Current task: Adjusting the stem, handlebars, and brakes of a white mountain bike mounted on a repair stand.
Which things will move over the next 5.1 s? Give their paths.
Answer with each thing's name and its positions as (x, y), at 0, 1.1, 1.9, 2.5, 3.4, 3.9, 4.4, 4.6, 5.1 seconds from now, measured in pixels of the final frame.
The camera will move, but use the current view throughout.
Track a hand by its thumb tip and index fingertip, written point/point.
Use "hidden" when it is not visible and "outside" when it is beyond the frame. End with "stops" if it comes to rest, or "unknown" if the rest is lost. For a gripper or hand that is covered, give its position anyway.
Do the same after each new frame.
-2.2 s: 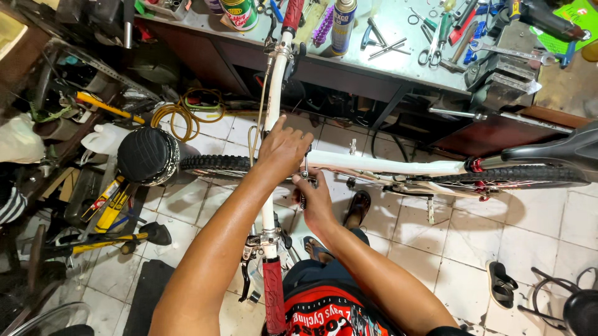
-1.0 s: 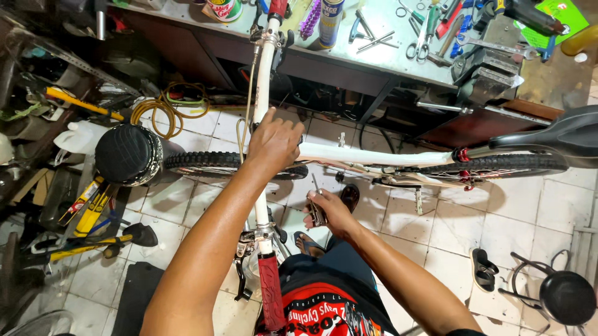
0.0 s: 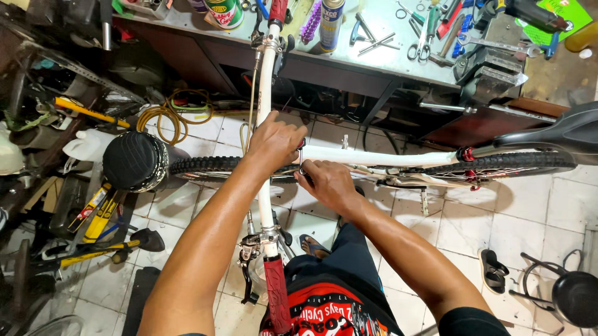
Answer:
white mountain bike: (336, 156) (334, 155) (337, 155) (343, 155) (335, 152) (333, 147) (334, 139) (333, 143) (326, 158)
folding hex key multi-tool: (305, 175) (301, 169) (303, 169) (302, 167) (303, 168) (343, 161) (331, 123) (322, 120) (304, 139)
left hand: (296, 153)/(298, 139) (295, 153)/(298, 139) (297, 152)/(300, 139) (297, 152)/(298, 140) (295, 147)/(297, 137) (301, 142)/(287, 129) (304, 144)/(288, 136) (308, 157)/(292, 146) (301, 176)/(285, 164)
right hand: (295, 174)/(310, 174) (298, 177)/(308, 171) (298, 176)/(311, 174) (303, 175)/(312, 170) (295, 172)/(309, 169) (332, 172)/(338, 161) (320, 127)/(319, 126) (313, 131)/(309, 128) (299, 153)/(294, 150)

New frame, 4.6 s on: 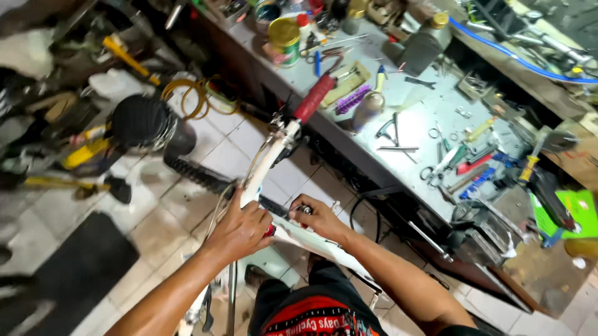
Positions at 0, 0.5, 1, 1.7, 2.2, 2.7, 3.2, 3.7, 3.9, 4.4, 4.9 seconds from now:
white mountain bike: (301, 238) (288, 249) (287, 245) (283, 244) (276, 242) (276, 241) (284, 239) (281, 240) (279, 237) (272, 238) (270, 237)
folding hex key multi-tool: (305, 209) (278, 221) (275, 219) (277, 211) (277, 207) (275, 216) (270, 227) (264, 224) (275, 220) (270, 221) (266, 218)
left hand: (273, 238)/(264, 221) (257, 251)/(249, 234) (258, 248)/(250, 232) (258, 240)/(250, 224) (260, 244)/(251, 214) (251, 238)/(222, 206) (245, 243)/(219, 215) (244, 240)/(218, 214) (246, 241)/(220, 211) (244, 240)/(219, 209) (244, 238)/(219, 207)
right hand: (291, 215)/(290, 209) (266, 232)/(264, 225) (260, 229)/(263, 229) (264, 215)/(269, 220) (262, 212)/(267, 218) (261, 219)/(264, 223) (255, 234)/(258, 234) (260, 228)/(267, 235) (260, 226)/(266, 229) (254, 229)/(262, 228) (255, 224)/(257, 226)

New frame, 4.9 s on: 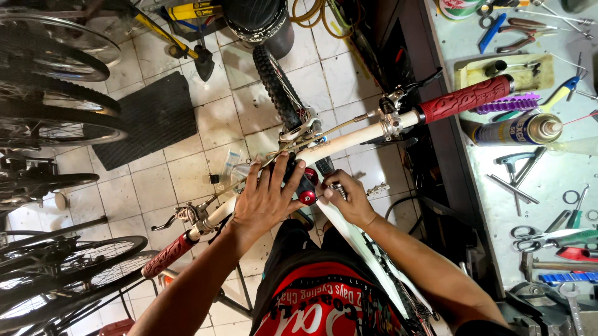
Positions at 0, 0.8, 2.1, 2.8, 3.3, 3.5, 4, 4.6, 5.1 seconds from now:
white mountain bike: (338, 220) (333, 223) (337, 213) (352, 213) (368, 213) (364, 212) (353, 208) (354, 213) (350, 213)
folding hex key multi-tool: (338, 189) (346, 189) (369, 188) (459, 227) (523, 208) (533, 208) (560, 224) stops
blue lubricant spray can with red straw: (517, 129) (517, 129) (517, 129) (517, 129) (517, 129) (517, 129) (517, 129) (520, 133) (457, 232)
left hand: (311, 202)/(305, 160) (318, 198)/(311, 159) (315, 193)/(307, 153) (319, 199)/(310, 157) (326, 201)/(313, 154) (326, 200)/(315, 155) (312, 199)/(305, 151) (321, 197)/(313, 155) (313, 198)/(306, 151)
right hand: (324, 189)/(325, 191) (336, 176)/(340, 194) (349, 179)/(352, 187) (458, 203)/(453, 210) (502, 202)/(519, 207) (515, 205)/(528, 209) (525, 154)/(575, 142) (535, 131)/(580, 127) (531, 227)/(530, 185)

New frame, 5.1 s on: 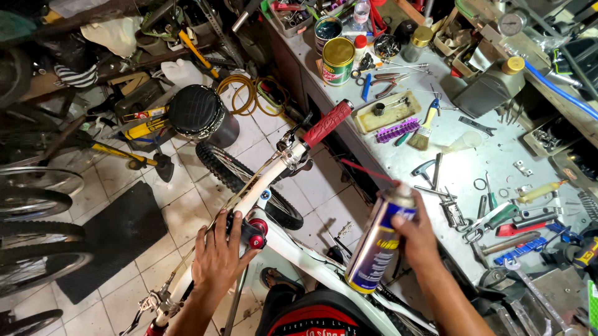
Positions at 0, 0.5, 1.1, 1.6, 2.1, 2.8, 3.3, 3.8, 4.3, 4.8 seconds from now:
blue lubricant spray can with red straw: (380, 241) (379, 245) (370, 225) (367, 222) (368, 221) (370, 218) (368, 218) (364, 218) (360, 216) (369, 219)
left hand: (259, 251)/(236, 212) (250, 265)/(227, 232) (244, 275)/(227, 250) (243, 273)/(227, 250) (246, 272)/(228, 246) (246, 273)/(227, 244) (247, 271)/(228, 244) (249, 273)/(229, 244) (242, 280)/(229, 245) (247, 277)/(231, 243)
right hand: (402, 215)/(404, 185) (375, 231)/(373, 191) (350, 209)/(336, 182) (341, 207)/(328, 182) unknown

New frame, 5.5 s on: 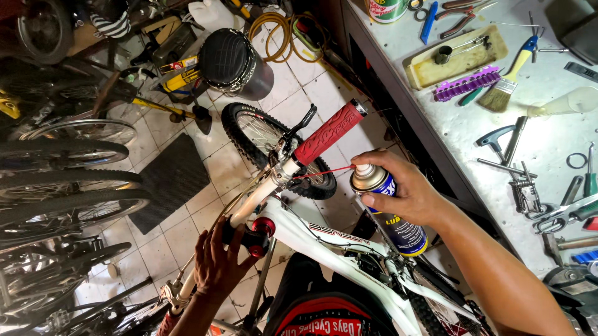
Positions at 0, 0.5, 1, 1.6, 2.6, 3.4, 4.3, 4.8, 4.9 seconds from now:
white mountain bike: (304, 241) (304, 240) (301, 240) (303, 240) (295, 251) (266, 250) (296, 240) (302, 238) (302, 241)
blue lubricant spray can with red straw: (390, 211) (393, 212) (392, 212) (487, 150) (489, 122) stops
left hand: (263, 250)/(240, 226) (262, 248)/(241, 225) (262, 251)/(239, 226) (261, 247)/(236, 218) (272, 241)/(250, 208) (274, 219)/(252, 186) (229, 241)/(229, 201) (234, 220)/(235, 184) (235, 222)/(234, 186)
right hand: (364, 198)/(357, 163) (368, 200)/(362, 165) (365, 202)/(359, 168) (475, 150)/(524, 114) (520, 121)/(537, 99) (275, 310)/(270, 309) (333, 274)/(336, 261) (334, 266)/(337, 251) (332, 268)/(334, 252)

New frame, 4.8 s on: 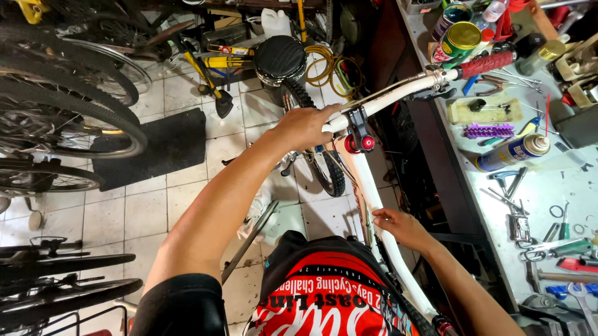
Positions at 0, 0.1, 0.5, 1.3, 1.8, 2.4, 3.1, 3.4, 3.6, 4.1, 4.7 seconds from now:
white mountain bike: (364, 179) (365, 180) (364, 183) (341, 186) (339, 189) (346, 180) (358, 192) (354, 192) (351, 194) (357, 193) (340, 191)
left hand: (327, 133)/(338, 106) (328, 134)/(337, 107) (336, 126)/(332, 114) (305, 147)/(314, 122) (306, 139)/(315, 120) (319, 137)/(327, 116) (271, 178)/(264, 147) (249, 194)/(236, 157) (252, 201)/(227, 164) (251, 203)/(226, 168) (243, 207)/(229, 179)
right hand: (375, 220)/(373, 214) (374, 220)/(372, 213) (372, 225)/(368, 219) (349, 224)/(346, 220) (354, 222)/(353, 218) (384, 227)/(382, 224) (382, 239)/(385, 237) (378, 237)/(382, 237) (376, 238)/(379, 238) (379, 231)/(384, 231) (274, 180)/(248, 161)

